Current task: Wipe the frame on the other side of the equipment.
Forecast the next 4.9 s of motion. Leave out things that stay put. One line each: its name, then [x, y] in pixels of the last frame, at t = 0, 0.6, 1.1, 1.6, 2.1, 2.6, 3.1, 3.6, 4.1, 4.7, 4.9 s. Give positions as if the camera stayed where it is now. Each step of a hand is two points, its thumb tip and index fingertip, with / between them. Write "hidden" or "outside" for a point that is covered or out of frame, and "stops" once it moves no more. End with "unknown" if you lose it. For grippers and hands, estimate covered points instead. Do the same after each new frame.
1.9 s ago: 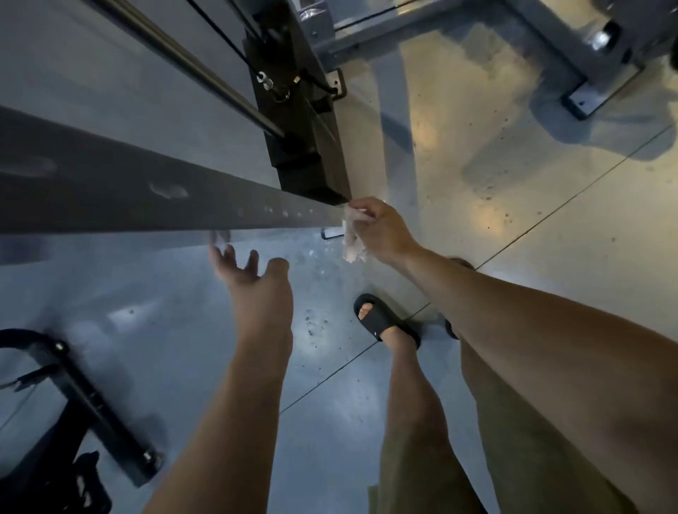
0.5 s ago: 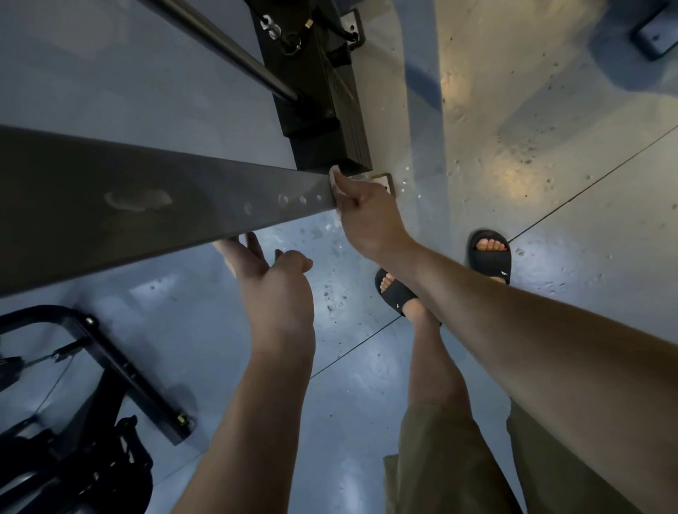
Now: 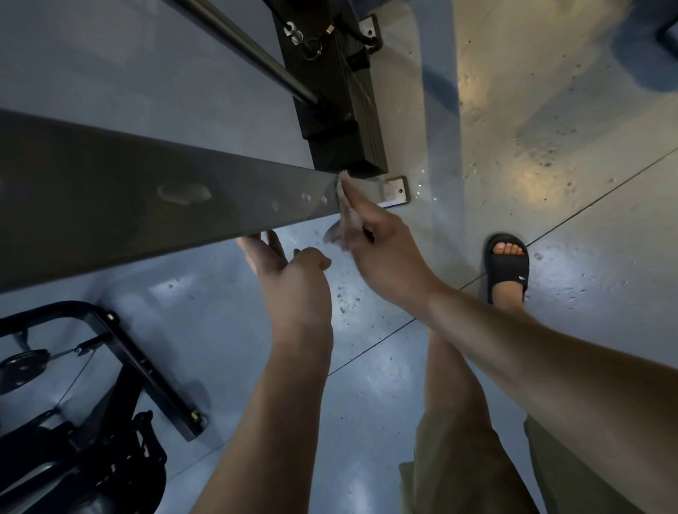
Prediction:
crumpled white cleaning wipe: [340, 215] [343, 202] [336, 211] [332, 238] [323, 205] [305, 246] [298, 257] [308, 221] [278, 260] [309, 218] [318, 214]
left hand: [317, 270]/[256, 200] [312, 275]/[247, 200] [290, 274]/[226, 205] [284, 277]/[241, 218] [276, 231]/[235, 224] [255, 234]/[195, 229] [237, 244]/[103, 214] [234, 244]/[105, 213] [242, 242]/[120, 220] [236, 242]/[110, 208] [236, 240]/[108, 212]
right hand: [349, 224]/[345, 180] [363, 197]/[349, 164] [353, 218]/[345, 178] [346, 229]/[339, 182] [331, 202]/[327, 160] [322, 239]/[316, 192] [323, 253]/[326, 199] [320, 217]/[315, 167] [306, 241]/[297, 183] [310, 211]/[302, 173] [322, 224]/[319, 184]

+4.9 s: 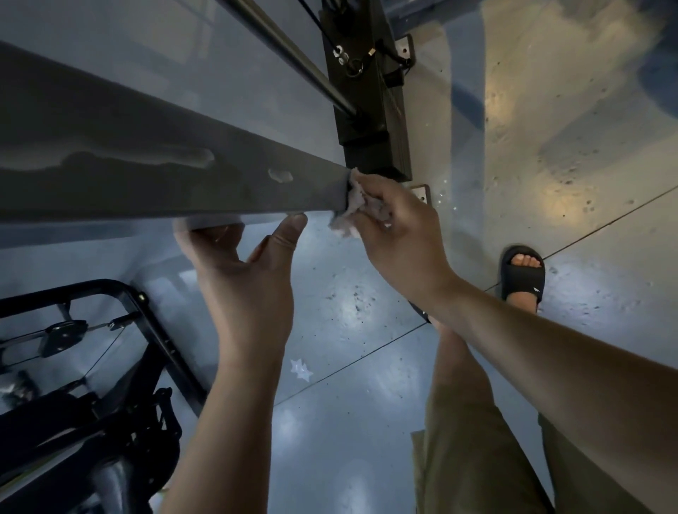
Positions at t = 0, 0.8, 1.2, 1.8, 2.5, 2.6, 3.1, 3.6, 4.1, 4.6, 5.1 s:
crumpled white cleaning wipe: [355, 206] [305, 183] [288, 192] [194, 219] [155, 207] [146, 197] [2, 239] outside [22, 216] hidden hidden
left hand: [299, 216]/[217, 187] [294, 218]/[216, 192] [260, 258]/[192, 197] [72, 239]/outside [84, 229]/outside [76, 232]/outside [85, 232]/outside [86, 239]/outside [69, 238]/outside unknown
right hand: [357, 214]/[357, 181] [319, 177]/[321, 185] [296, 174]/[305, 178] [183, 146]/[211, 158] [148, 124]/[162, 139] [126, 118]/[128, 126] [31, 131]/outside unknown

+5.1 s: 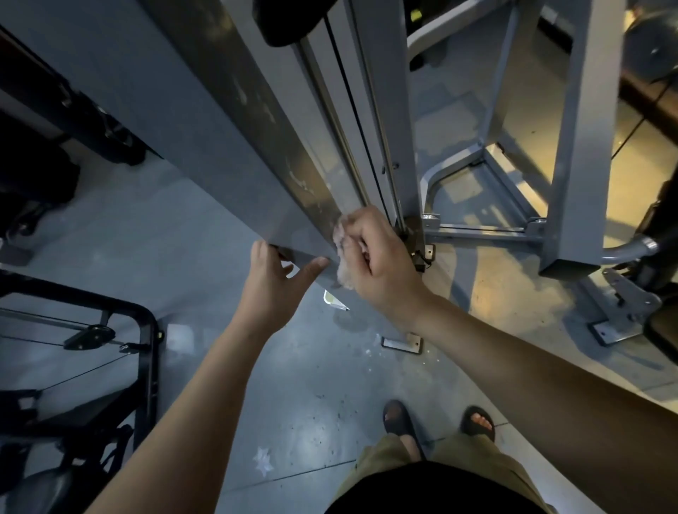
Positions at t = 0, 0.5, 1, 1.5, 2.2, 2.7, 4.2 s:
crumpled white cleaning wipe: [343, 252] [344, 260] [324, 226] [345, 242] [351, 238] [339, 228] [320, 224]
left hand: [326, 259]/[299, 240] [327, 258]/[300, 243] [324, 260]/[305, 245] [344, 277]/[321, 256] [315, 204]/[324, 247] [224, 197]/[165, 160] [236, 170]/[190, 177]
right hand: [352, 236]/[347, 242] [353, 238]/[355, 246] [332, 195]/[333, 201] [338, 193]/[344, 201] [347, 219]/[355, 226] [338, 214]/[345, 217] [325, 214]/[332, 217]

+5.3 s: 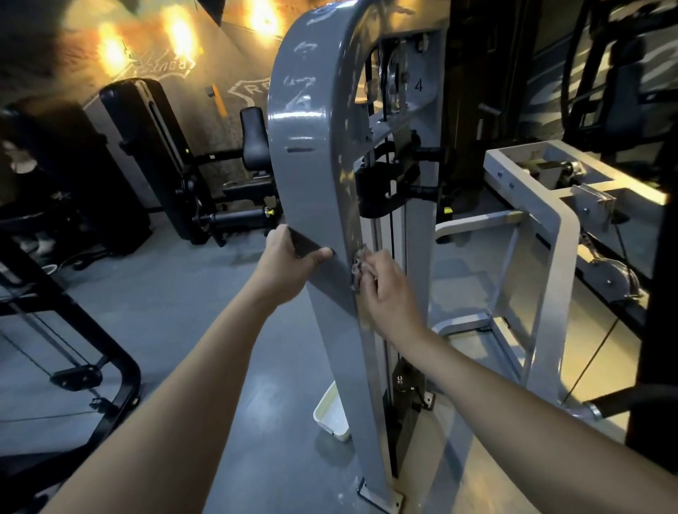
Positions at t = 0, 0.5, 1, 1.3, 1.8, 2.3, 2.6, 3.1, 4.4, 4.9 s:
crumpled white cleaning wipe: [359, 269] [356, 292] [356, 230] [352, 268] [356, 209] [356, 206] [348, 217] [351, 237] [341, 145] [339, 185]
left hand: [329, 248]/[308, 232] [328, 249]/[307, 233] [329, 250]/[307, 236] [328, 247]/[308, 230] [320, 225]/[304, 205] stops
right hand: [366, 269]/[361, 267] [359, 293]/[355, 298] [359, 226]/[355, 228] [356, 268]/[353, 267] [362, 209]/[358, 209] [359, 213]/[353, 209] [352, 214]/[355, 214] [357, 240]/[352, 233] [351, 147]/[352, 148] [344, 188]/[340, 183]

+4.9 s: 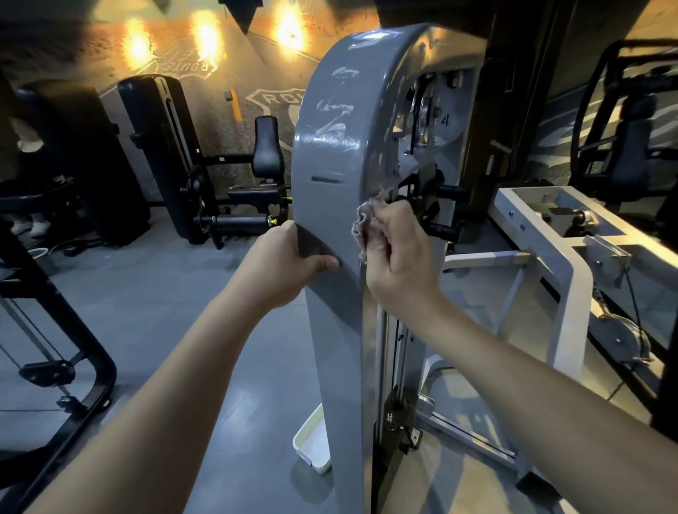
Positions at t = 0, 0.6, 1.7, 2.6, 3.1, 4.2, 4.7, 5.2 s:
crumpled white cleaning wipe: [366, 224] [385, 142] [390, 137] [364, 273] [361, 315] [379, 395] [368, 407] [377, 403]
left hand: [332, 258]/[314, 235] [332, 260]/[312, 235] [333, 259]/[314, 238] [324, 261]/[317, 242] [314, 272]/[308, 245] [352, 381]/[337, 404] [317, 356]/[326, 367] [336, 368]/[343, 344]
right hand: [369, 227]/[367, 223] [389, 151]/[387, 153] [394, 148]/[395, 153] [359, 276]/[363, 276] [355, 320]/[366, 317] [401, 376]/[414, 394] [391, 391]/[392, 367] [390, 367]/[378, 368]

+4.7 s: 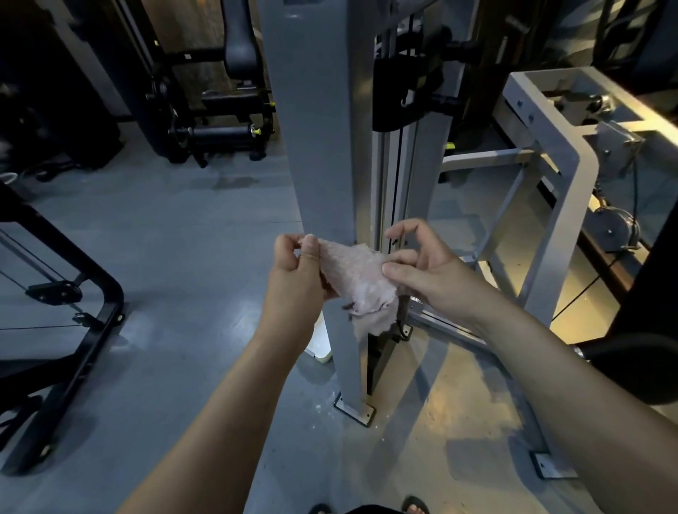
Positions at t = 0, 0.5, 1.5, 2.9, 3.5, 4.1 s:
crumpled white cleaning wipe: [362, 284] [371, 279] [377, 274] [328, 102] outside outside
left hand: [309, 238]/[319, 249] [329, 250]/[335, 224] [366, 279]/[359, 283] [270, 143]/[279, 154] outside/[265, 4] outside/[258, 19]
right hand: [385, 269]/[387, 245] [385, 245]/[372, 246] [386, 261]/[389, 262] [338, 84]/[360, 87] [348, 1]/outside outside

